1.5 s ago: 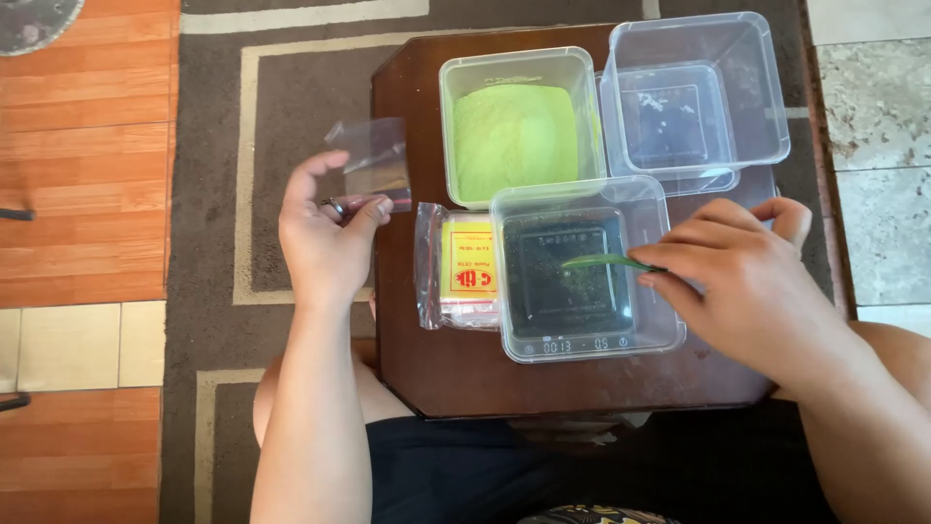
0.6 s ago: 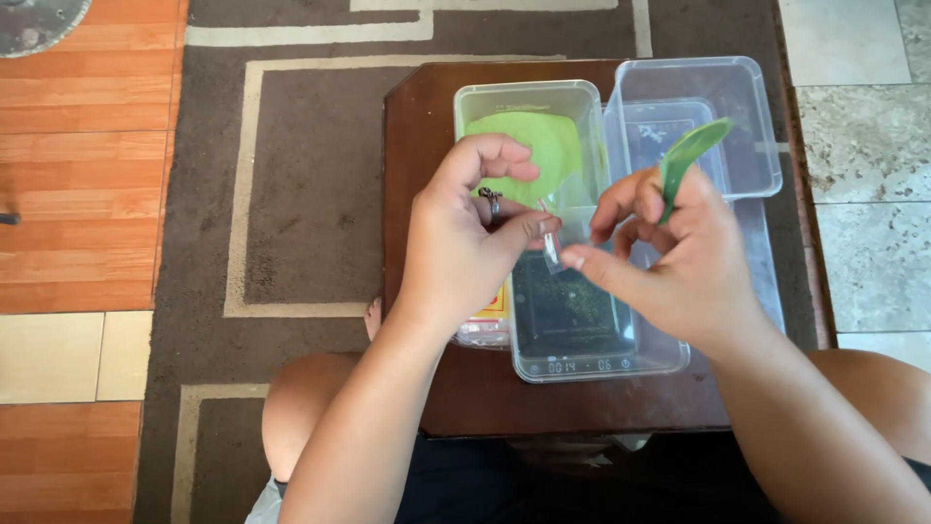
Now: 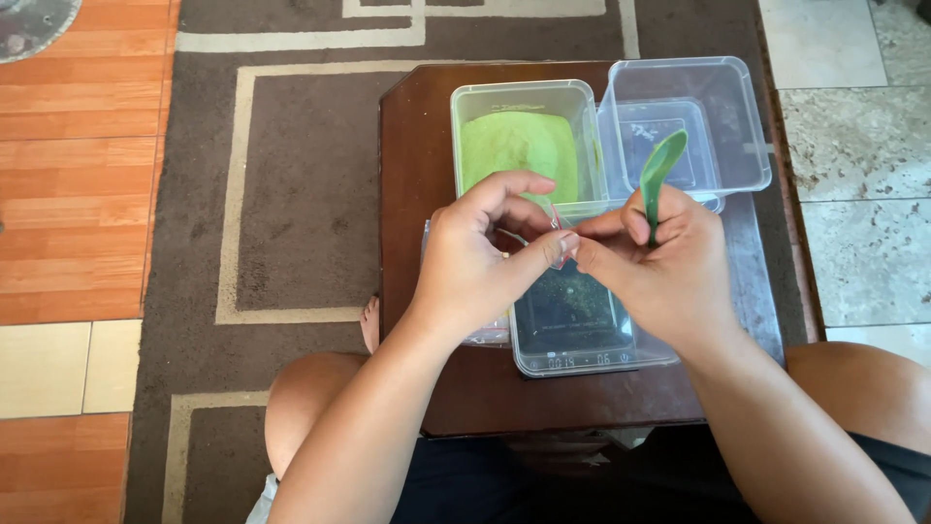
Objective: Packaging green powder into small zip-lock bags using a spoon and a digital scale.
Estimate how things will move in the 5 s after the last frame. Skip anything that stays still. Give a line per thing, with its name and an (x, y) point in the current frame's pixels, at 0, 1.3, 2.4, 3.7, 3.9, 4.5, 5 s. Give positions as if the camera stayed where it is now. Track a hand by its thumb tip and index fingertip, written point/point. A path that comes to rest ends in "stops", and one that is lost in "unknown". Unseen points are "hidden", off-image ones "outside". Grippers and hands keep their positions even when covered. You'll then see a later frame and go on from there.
green plastic spoon: (652, 186) (675, 205) (566, 182) (549, 165) (550, 169) (589, 123) (564, 140)
small clear zip-lock bag: (557, 237) (538, 207) (536, 190) (524, 172) (530, 176) (477, 145) (503, 151)
left hand: (573, 239)/(553, 195) (556, 222)/(552, 177) (560, 204)/(551, 130) (541, 176)/(527, 128) (546, 183)/(542, 131) (492, 163)/(475, 95) (512, 180)/(502, 113)
right hand: (568, 244)/(643, 250) (564, 236)/(644, 253) (563, 179)/(568, 181) (571, 155)/(567, 158) (569, 153)/(565, 157) (610, 114)/(606, 108) (589, 127)/(586, 125)

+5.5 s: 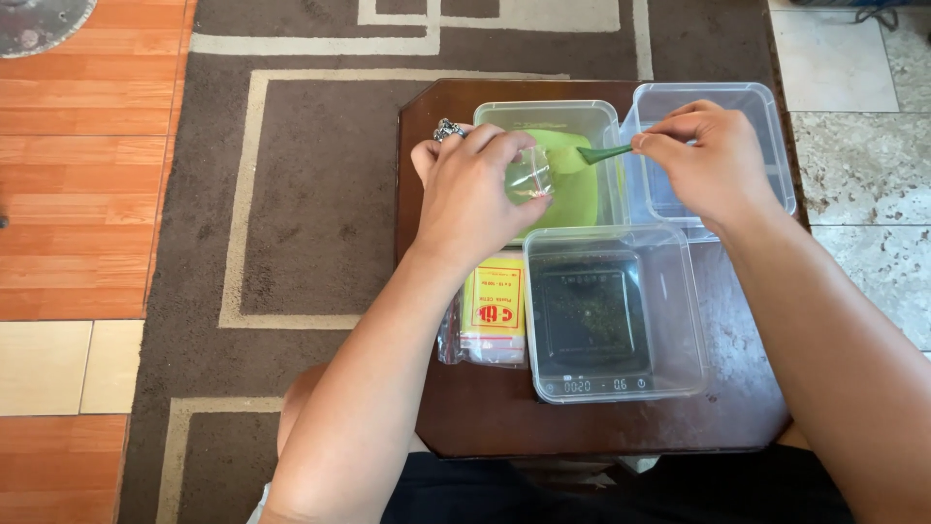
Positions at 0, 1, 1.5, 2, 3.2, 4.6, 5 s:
green plastic spoon: (607, 151) (582, 156) (590, 147) (603, 152) (603, 144) (614, 151) (587, 166)
left hand: (546, 198)/(530, 151) (555, 204)/(530, 150) (554, 194)/(531, 142) (544, 187)/(526, 144) (544, 192)/(521, 140) (545, 179)/(522, 130) (539, 183)/(520, 126)
right hand: (636, 138)/(633, 141) (607, 139)/(607, 145) (628, 134)/(626, 132) (627, 142)/(629, 137) (638, 127)/(637, 128) (639, 136)/(637, 132) (612, 151)/(605, 159)

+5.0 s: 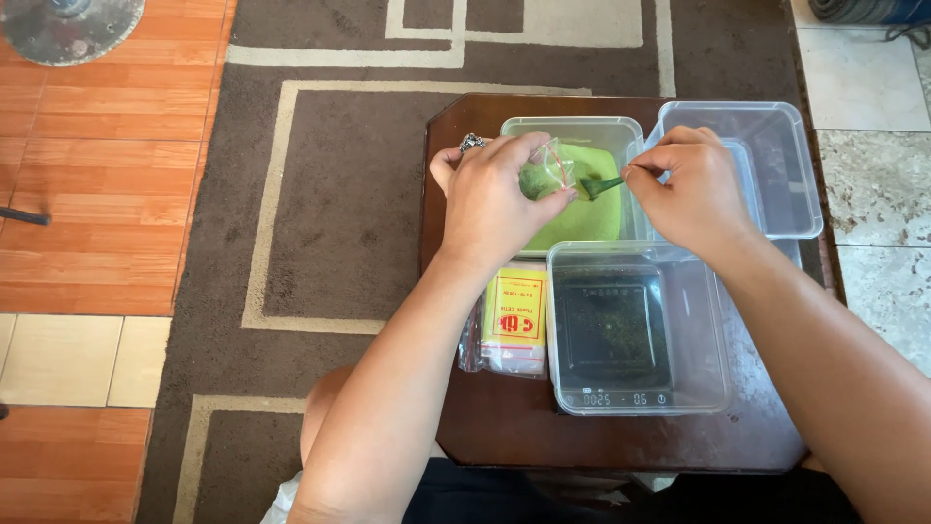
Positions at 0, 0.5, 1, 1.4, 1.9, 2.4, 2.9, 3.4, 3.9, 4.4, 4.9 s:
green plastic spoon: (611, 182) (617, 180) (639, 162) (645, 155) (632, 166) (621, 173) (605, 193) hidden hidden hidden hidden
small clear zip-lock bag: (545, 172) (537, 169) (543, 174) (548, 175) (518, 151) (538, 142) (544, 149) (549, 177) (597, 148) (600, 155) (608, 167)
left hand: (564, 198)/(548, 142) (553, 195)/(537, 138) (561, 194)/(547, 145) (568, 195)/(552, 143) (531, 158)/(526, 93) (571, 169)/(540, 103) (579, 174)/(546, 113) (591, 196)/(545, 147) (573, 195)/(563, 138) (587, 196)/(575, 166) (597, 205)/(590, 174)
right hand: (637, 167)/(630, 176) (644, 165)/(639, 168) (680, 143)/(675, 147) (690, 136)/(683, 138) (671, 146)/(667, 152) (650, 160)/(647, 157) (613, 196)/(630, 142) (574, 213)/(555, 213) (585, 217)/(583, 168) (590, 213)/(599, 187) (607, 224)/(604, 180)

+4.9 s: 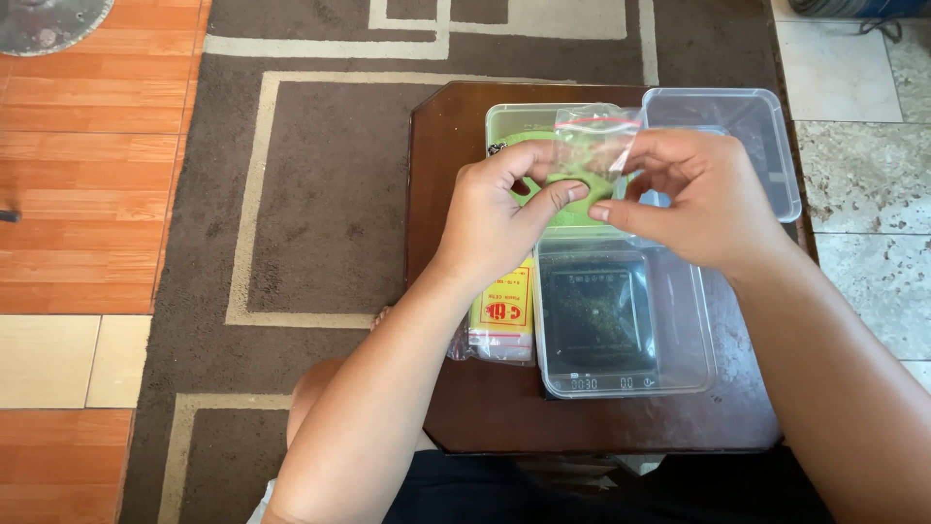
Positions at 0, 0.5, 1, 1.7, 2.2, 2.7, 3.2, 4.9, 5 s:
small clear zip-lock bag: (592, 151) (589, 206) (605, 220) (630, 211) (628, 220) (635, 216) (619, 331) (612, 307) (612, 307)
left hand: (582, 190)/(575, 158) (596, 191)/(604, 188) (611, 253)/(605, 156) (607, 242)/(604, 147) (626, 274)/(617, 187) (628, 258)/(624, 236) (616, 255)/(593, 177) (558, 209)/(549, 180) (563, 218)/(557, 195)
right hand: (591, 209)/(588, 164) (610, 201)/(610, 188) (636, 214)/(633, 199) (679, 193)/(680, 180) (681, 208)/(682, 193) (679, 205)/(678, 189) (638, 310)/(624, 308) unknown

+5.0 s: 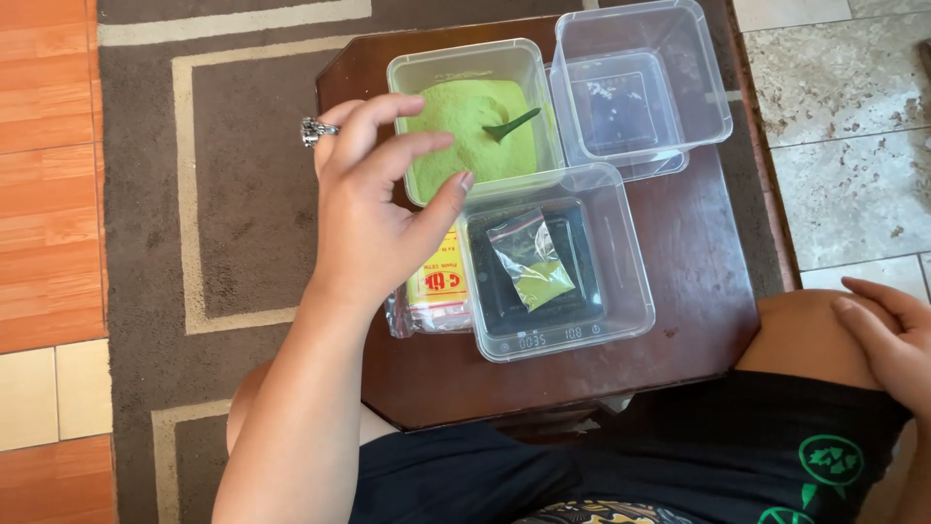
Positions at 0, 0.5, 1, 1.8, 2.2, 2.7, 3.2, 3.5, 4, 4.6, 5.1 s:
small clear zip-lock bag: (531, 261) (531, 261) (517, 273) (528, 270) (527, 273) (536, 223) (535, 226) (534, 234) (536, 242) (535, 251) (543, 244)
left hand: (463, 172)/(451, 146) (452, 173)/(439, 152) (445, 169)/(431, 151) (476, 188)/(474, 175) (466, 203)/(478, 184) (532, 239)/(520, 257) (536, 232)/(539, 222) (538, 230)/(540, 231) (539, 234)/(531, 246) (539, 238)/(535, 254) (517, 235)/(511, 247)
right hand: (841, 301)/(840, 283) (758, 248)/(759, 224) (524, 247)/(492, 223) (529, 234)/(536, 235) (532, 232)/(553, 243) (570, 228)/(566, 220) (565, 232)/(561, 226) (565, 233)/(563, 227) (559, 231)/(558, 227) (561, 240)/(558, 237) (579, 235)/(579, 232)

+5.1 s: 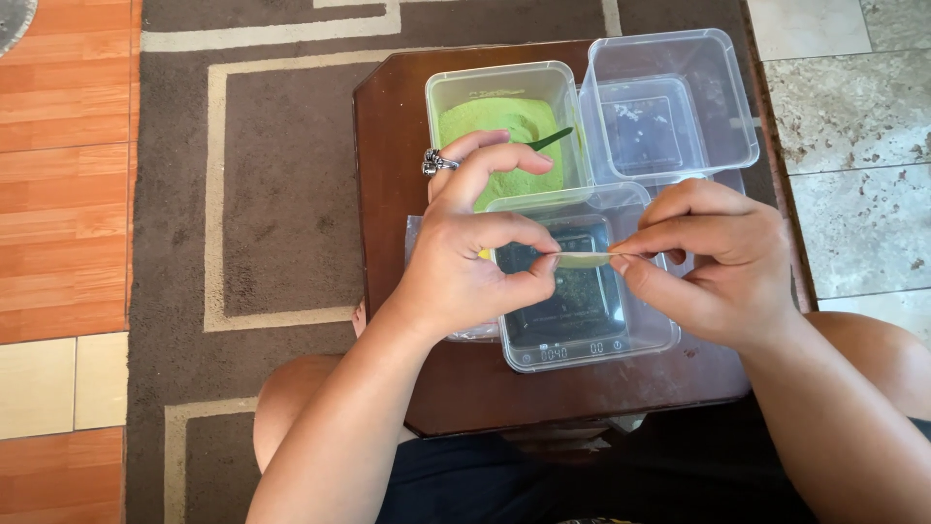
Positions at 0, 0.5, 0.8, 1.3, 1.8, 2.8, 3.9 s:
small clear zip-lock bag: (583, 259) (598, 263) (592, 256) (592, 250) (601, 209) (595, 247) (594, 251)
left hand: (555, 249)/(550, 260) (575, 262)/(571, 268) (554, 255)/(538, 270) (583, 270)/(564, 270) (594, 281)/(552, 271) (581, 253)/(586, 248) (584, 248)/(588, 254)
right hand: (615, 252)/(616, 249) (620, 259)/(620, 258) (620, 248)/(620, 247) (627, 252)/(630, 222) (594, 273)/(608, 202) (596, 267)/(611, 200) (606, 256)/(602, 247)

